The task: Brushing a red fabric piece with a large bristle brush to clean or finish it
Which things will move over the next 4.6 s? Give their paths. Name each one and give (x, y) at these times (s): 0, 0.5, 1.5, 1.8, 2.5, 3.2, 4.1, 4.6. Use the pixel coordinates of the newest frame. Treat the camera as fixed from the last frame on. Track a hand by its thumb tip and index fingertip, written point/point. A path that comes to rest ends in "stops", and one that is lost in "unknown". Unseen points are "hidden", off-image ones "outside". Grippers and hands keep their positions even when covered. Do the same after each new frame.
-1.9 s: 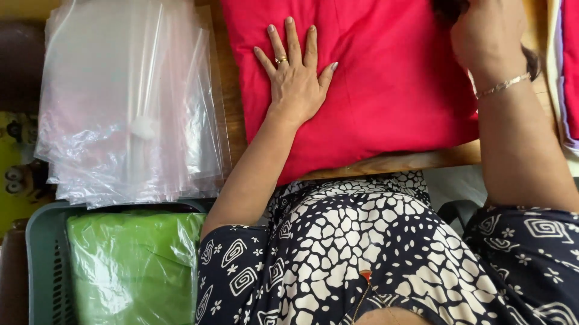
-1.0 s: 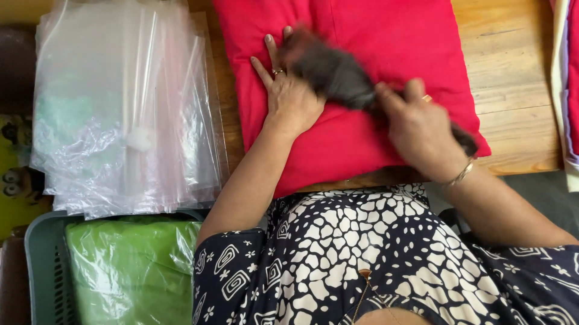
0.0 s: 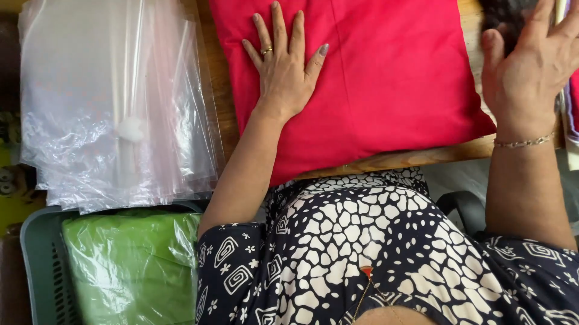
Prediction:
red fabric cushion: (348, 63) (368, 95) (373, 85) (373, 85) (373, 85) (379, 79) (394, 42) (371, 76)
dark feather duster brush: (511, 27) (520, 37) outside (388, 24) (513, 39) (471, 37) (543, 44) (542, 39)
left hand: (326, 49)/(299, 11) (357, 107)/(329, 59) (408, 109)/(407, 57) (406, 106)/(408, 62) (395, 76)/(373, 27) (297, 45)/(298, 42) (388, 125)/(364, 62) (364, 141)/(358, 114)
right hand: (484, 38)/outside (494, 87)/(507, 69) (436, 17)/(422, 6) (438, 55)/(431, 42) (530, 68)/(528, 59) (487, 67)/(499, 67) (550, 89)/(555, 64) (555, 69)/(552, 40)

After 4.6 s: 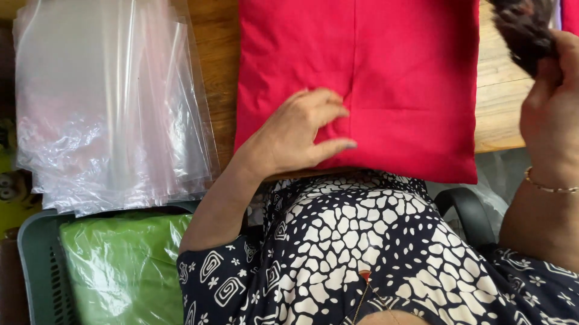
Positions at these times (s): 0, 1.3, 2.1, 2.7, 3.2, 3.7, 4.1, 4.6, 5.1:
red fabric cushion: (357, 72) (356, 66) (356, 66) (355, 67) (365, 48) (361, 52) (365, 53) (361, 42) (352, 78)
dark feather duster brush: (527, 32) (332, 53) (455, 33) (402, 67) (342, 76) (460, 63) (486, 23) (385, 24) (462, 37)
left hand: (352, 138)/(346, 111) (334, 74)/(288, 8) (339, 73)/(304, 10) (334, 56)/(311, 39) (319, 82)/(312, 65) (337, 88)/(313, 51) (333, 94)/(323, 55) (369, 83)/(336, 40) (356, 130)/(328, 102)
right hand: (541, 61)/(537, 32) (391, 78)/(372, 61) (489, 76)/(480, 53) (447, 123)/(458, 92) (421, 129)/(400, 100) (485, 109)/(497, 82) (517, 56)/(505, 40) (452, 49)/(434, 32) (488, 85)/(495, 76)

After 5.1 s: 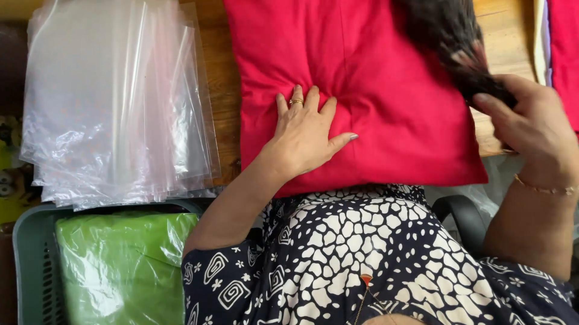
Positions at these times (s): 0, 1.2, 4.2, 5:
red fabric cushion: (353, 81) (355, 83) (368, 85) (364, 78)
dark feather duster brush: (457, 47) hidden hidden (344, 65)
left hand: (356, 130)/(330, 104) (379, 112)/(364, 59) (341, 93)/(299, 50) (337, 91)/(316, 49)

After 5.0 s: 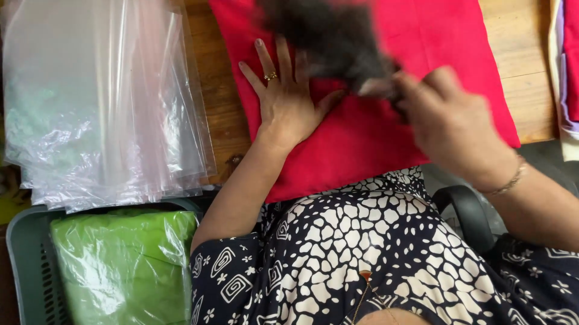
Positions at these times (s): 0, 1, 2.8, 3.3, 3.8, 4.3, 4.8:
red fabric cushion: (366, 72) (366, 72) (367, 61) (368, 58) (376, 68) (380, 68) (380, 68)
dark feather duster brush: (344, 52) outside outside outside outside outside outside
left hand: (336, 81)/(313, 35) (344, 88)/(299, 33) (323, 78)/(295, 25) (385, 104)/(368, 43) (392, 133)/(388, 63) (397, 123)/(368, 45) (396, 127)/(359, 44)
right hand: (415, 94)/(405, 69) (529, 1)/(532, 14) (536, 22)/(560, 13) (532, 18)/(554, 4) unknown

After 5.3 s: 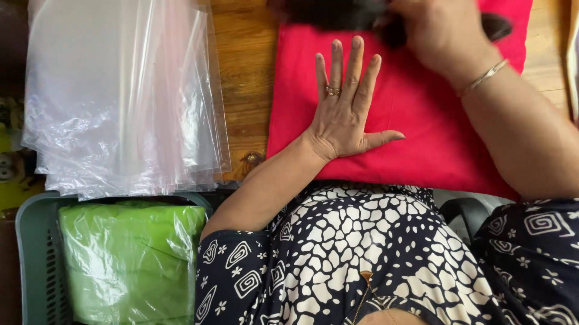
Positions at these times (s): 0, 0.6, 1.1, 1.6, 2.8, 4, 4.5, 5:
dark feather duster brush: (362, 13) (451, 48) (442, 74) (570, 61) (570, 61) (570, 61) (566, 45) (577, 34)
left hand: (408, 139)/(375, 58) (407, 125)/(388, 56) (404, 120)/(383, 61) (405, 113)/(387, 51) (387, 40)/outside (391, 37)/outside (387, 27)/outside (378, 31)/outside
right hand: (396, 37)/(381, 28) (492, 77)/(490, 68) (489, 107)/(487, 99) (486, 60)/(538, 8) (396, 10)/outside (404, 136)/(420, 79) (549, 80)/outside outside

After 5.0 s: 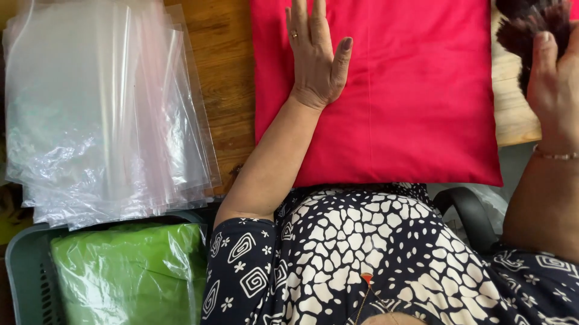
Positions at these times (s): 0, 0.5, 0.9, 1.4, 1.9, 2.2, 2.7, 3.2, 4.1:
dark feather duster brush: (532, 32) (492, 29) (381, 59) (526, 26) (460, 30) (351, 51) (498, 30) (483, 45) (356, 53)
left hand: (350, 40)/outside (351, 46)/outside (349, 48)/outside (361, 43)/outside (355, 46)/outside (350, 49)/(313, 0) (356, 45)/outside (356, 42)/outside (357, 67)/outside
right hand: (549, 37)/(556, 20) (512, 67)/(520, 62) (415, 110)/(425, 108) (517, 61)/(535, 60) (471, 52)/(477, 45) (376, 80)/(389, 81) (502, 39)/(518, 31) (485, 91)/(498, 83) (386, 83)/(390, 88)

